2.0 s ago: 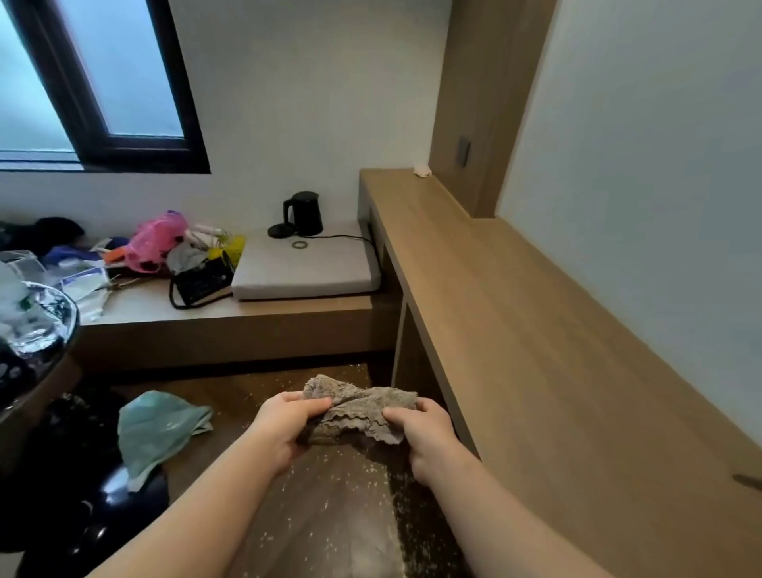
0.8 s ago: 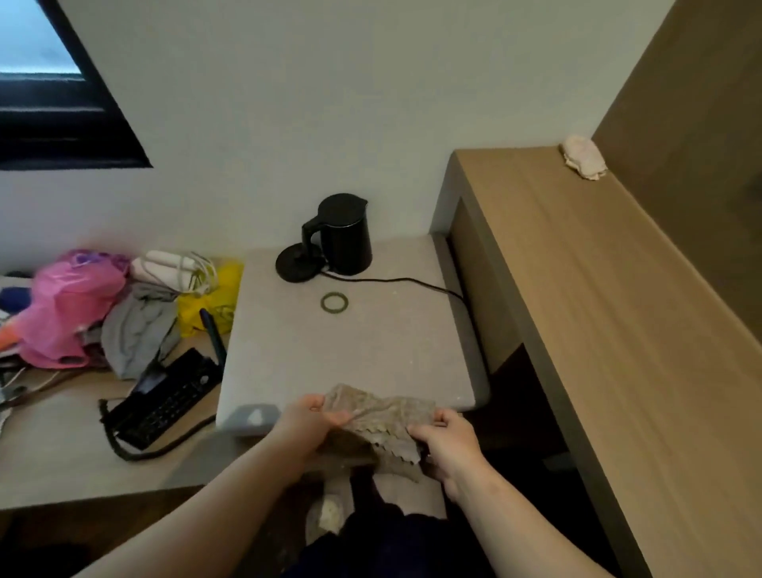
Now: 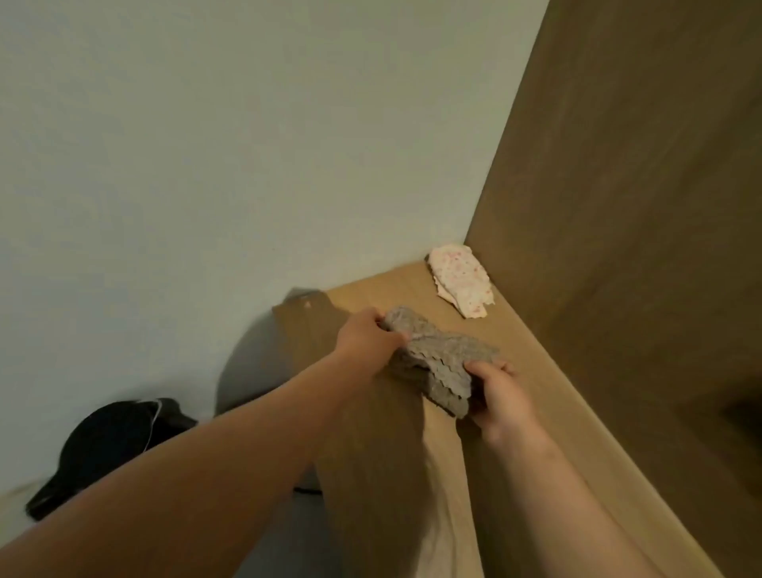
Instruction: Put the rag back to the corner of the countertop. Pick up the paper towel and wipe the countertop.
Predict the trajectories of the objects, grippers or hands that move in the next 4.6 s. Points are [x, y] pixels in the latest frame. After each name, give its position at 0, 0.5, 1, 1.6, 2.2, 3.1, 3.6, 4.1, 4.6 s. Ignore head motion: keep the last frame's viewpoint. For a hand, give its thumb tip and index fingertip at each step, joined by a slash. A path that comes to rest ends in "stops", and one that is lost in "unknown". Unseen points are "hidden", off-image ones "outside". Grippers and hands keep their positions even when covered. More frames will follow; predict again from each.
gray-brown rag: [438, 355] [491, 318] [478, 295] stops
white towel with pink dots: [461, 279] [462, 265] [403, 312] [416, 286] [477, 270] [424, 395] [393, 366] [375, 312] [367, 343]
left hand: [405, 330]/[393, 326] [441, 274]/[445, 266] [372, 300]/[384, 301] [413, 245]/[405, 198] [423, 268]/[428, 173] [361, 343]/[363, 324] [333, 336]/[331, 320] [309, 334]/[297, 308] [313, 340]/[303, 323]
right hand: [461, 363]/[474, 364] [514, 334]/[524, 332] [494, 307]/[506, 315] [427, 259]/[432, 255] [534, 214]/[539, 121] [404, 358]/[398, 334] [382, 329]/[409, 301] [342, 293]/[377, 272] [325, 322]/[347, 298]

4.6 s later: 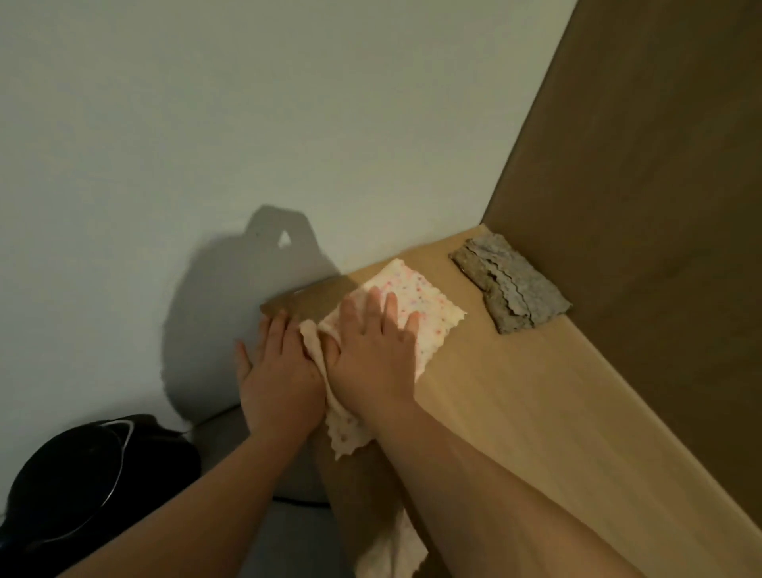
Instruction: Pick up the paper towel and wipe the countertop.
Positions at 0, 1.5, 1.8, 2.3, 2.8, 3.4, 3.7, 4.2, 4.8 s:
white towel with pink dots: [379, 346] [534, 455] [619, 470] [588, 488] [615, 503] [653, 528] outside outside outside
left hand: [313, 347]/[297, 324] [393, 378]/[376, 336] [392, 377]/[377, 337] [392, 378]/[376, 336] [397, 377]/[381, 338] [398, 378]/[382, 339] [397, 377]/[381, 338] [399, 377]/[382, 337] [474, 529]/[454, 456]
right hand: [326, 324]/[350, 290] [500, 427]/[495, 373] [600, 432]/[610, 397] [567, 450]/[567, 404] [578, 448]/[603, 406] [618, 466]/[661, 439] outside/[509, 497] outside/[448, 520] outside

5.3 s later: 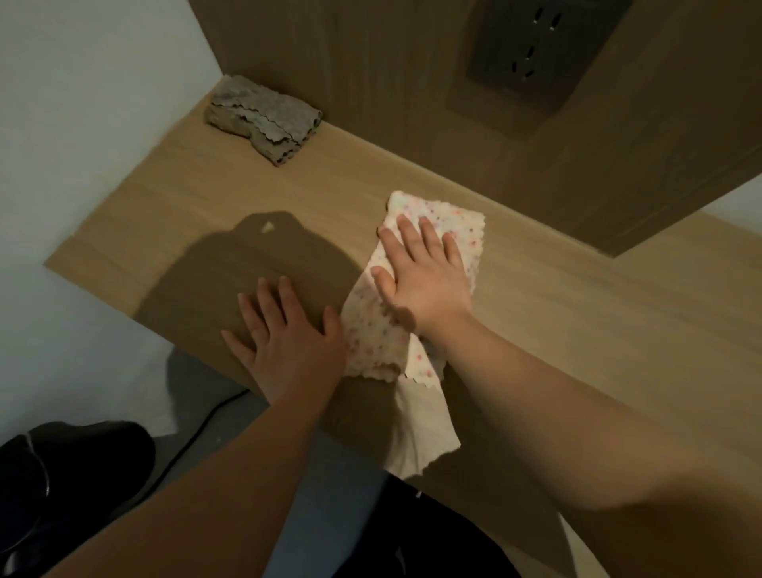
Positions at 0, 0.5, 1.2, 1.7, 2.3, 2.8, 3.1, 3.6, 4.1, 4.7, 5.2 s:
white towel with pink dots: [414, 286] [450, 385] [450, 425] [469, 416] [546, 423] [629, 513] [506, 463] [555, 487] [611, 351] [744, 296] [709, 418]
left hand: [323, 308]/[276, 276] [326, 304]/[279, 275] [328, 304]/[279, 276] [327, 305]/[282, 279] [418, 349]/[392, 305] [431, 366]/[406, 315] [433, 366]/[426, 322] [512, 359]/[505, 307] [516, 364]/[494, 317] stops
right hand: [376, 260]/[382, 220] [414, 361]/[430, 309] [423, 436]/[417, 386] [444, 393]/[443, 340] [522, 392]/[520, 341] [608, 483]/[628, 429] [469, 453]/[486, 405] [525, 464]/[534, 418] [595, 320]/[614, 283] [741, 273]/[760, 249] [693, 383]/[697, 345]

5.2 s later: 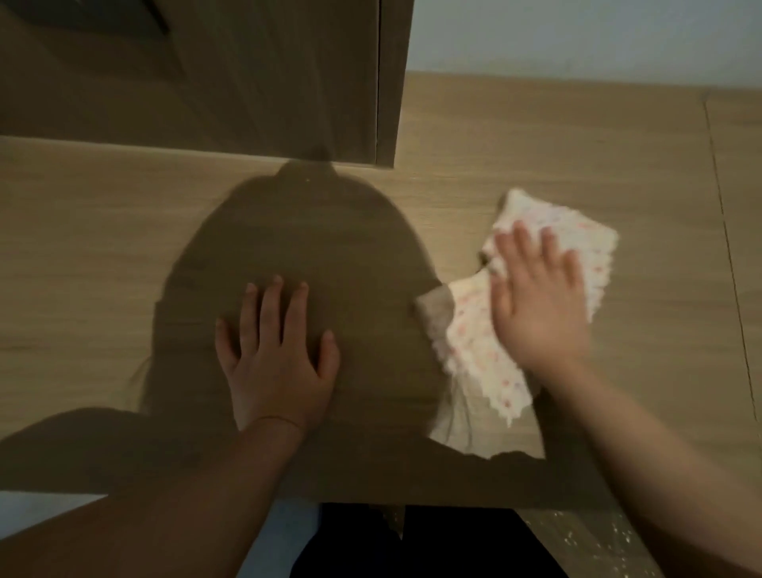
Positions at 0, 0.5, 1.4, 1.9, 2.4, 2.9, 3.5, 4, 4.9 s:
white towel with pink dots: [522, 296] [456, 315] [443, 415] [627, 451] [550, 332] [611, 289] [563, 250] [645, 215] [686, 323]
left hand: [324, 331]/[296, 286] [325, 332]/[293, 290] [326, 328]/[314, 285] [427, 377]/[385, 341] [434, 367]/[384, 338] [433, 374]/[387, 341] [435, 373]/[386, 341] [436, 370]/[383, 338] [435, 370]/[393, 338]
right hand: [496, 270]/[499, 226] [433, 299]/[428, 259] [411, 417]/[415, 337] [610, 423]/[636, 361] [517, 321]/[510, 258] [601, 265]/[603, 214] [539, 235]/[567, 184] [622, 191]/[647, 155] [676, 294]/[700, 245]

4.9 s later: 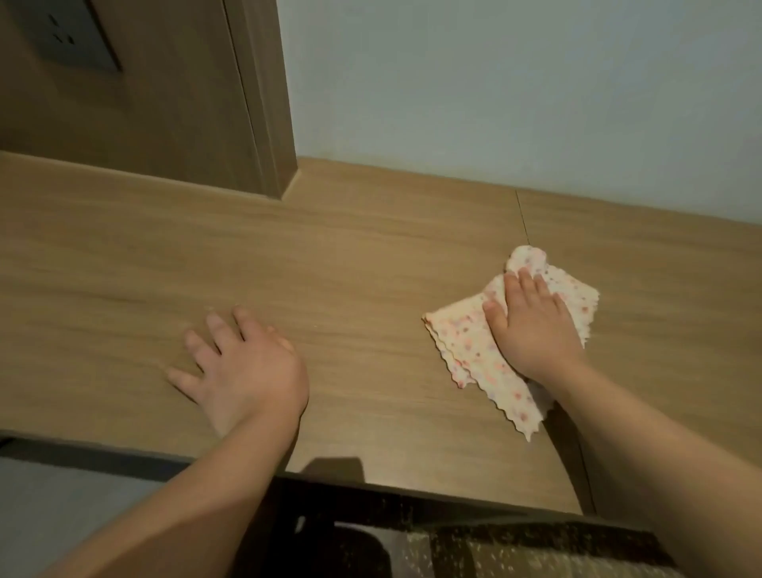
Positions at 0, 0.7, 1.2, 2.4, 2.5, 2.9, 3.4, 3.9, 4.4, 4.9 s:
white towel with pink dots: [512, 331] [523, 420] [441, 328] [540, 392] [539, 346] [516, 211] [547, 375] [526, 262] [555, 350] [565, 357]
left hand: [262, 329]/[237, 306] [411, 321]/[390, 279] [259, 307]/[261, 273] [450, 267]/[430, 243] [450, 270]/[430, 241] [452, 267]/[432, 236] [450, 267]/[430, 240] [451, 268]/[431, 240] [448, 270]/[429, 244] [454, 305]/[443, 276]
right hand: [488, 295]/[510, 267] [496, 387]/[522, 339] [427, 298]/[422, 261] [519, 359]/[538, 312] [519, 307]/[542, 277] [505, 192]/[539, 189] [529, 335]/[556, 310] [516, 241]/[550, 226] [533, 313]/[572, 288] [543, 328]/[579, 299]

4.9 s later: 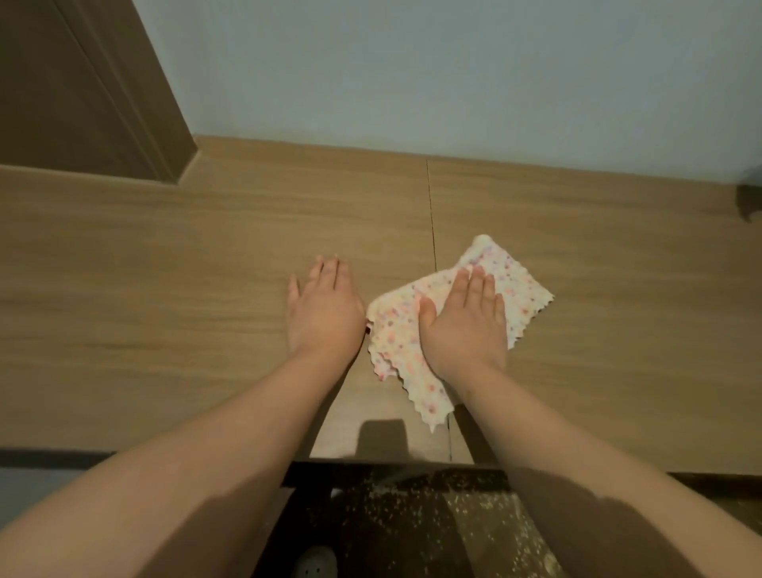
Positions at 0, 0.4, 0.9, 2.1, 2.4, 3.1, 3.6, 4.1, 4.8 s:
white towel with pink dots: [455, 322] [531, 387] [519, 342] [515, 331] [505, 249] [490, 283] [507, 247] [489, 193] [537, 260]
left hand: [347, 280]/[341, 252] [424, 321]/[388, 282] [436, 326]/[408, 285] [429, 286]/[414, 257] [427, 286]/[413, 254] [428, 284]/[411, 260] [427, 297]/[409, 269] [429, 298]/[406, 277] [433, 291]/[407, 271]
right hand: [431, 296]/[470, 265] [521, 368]/[511, 317] [493, 317]/[495, 278] [482, 330]/[476, 295] [473, 251]/[482, 216] [459, 286]/[463, 257] [472, 250]/[493, 222] [459, 190]/[473, 170] [514, 258]/[520, 230]

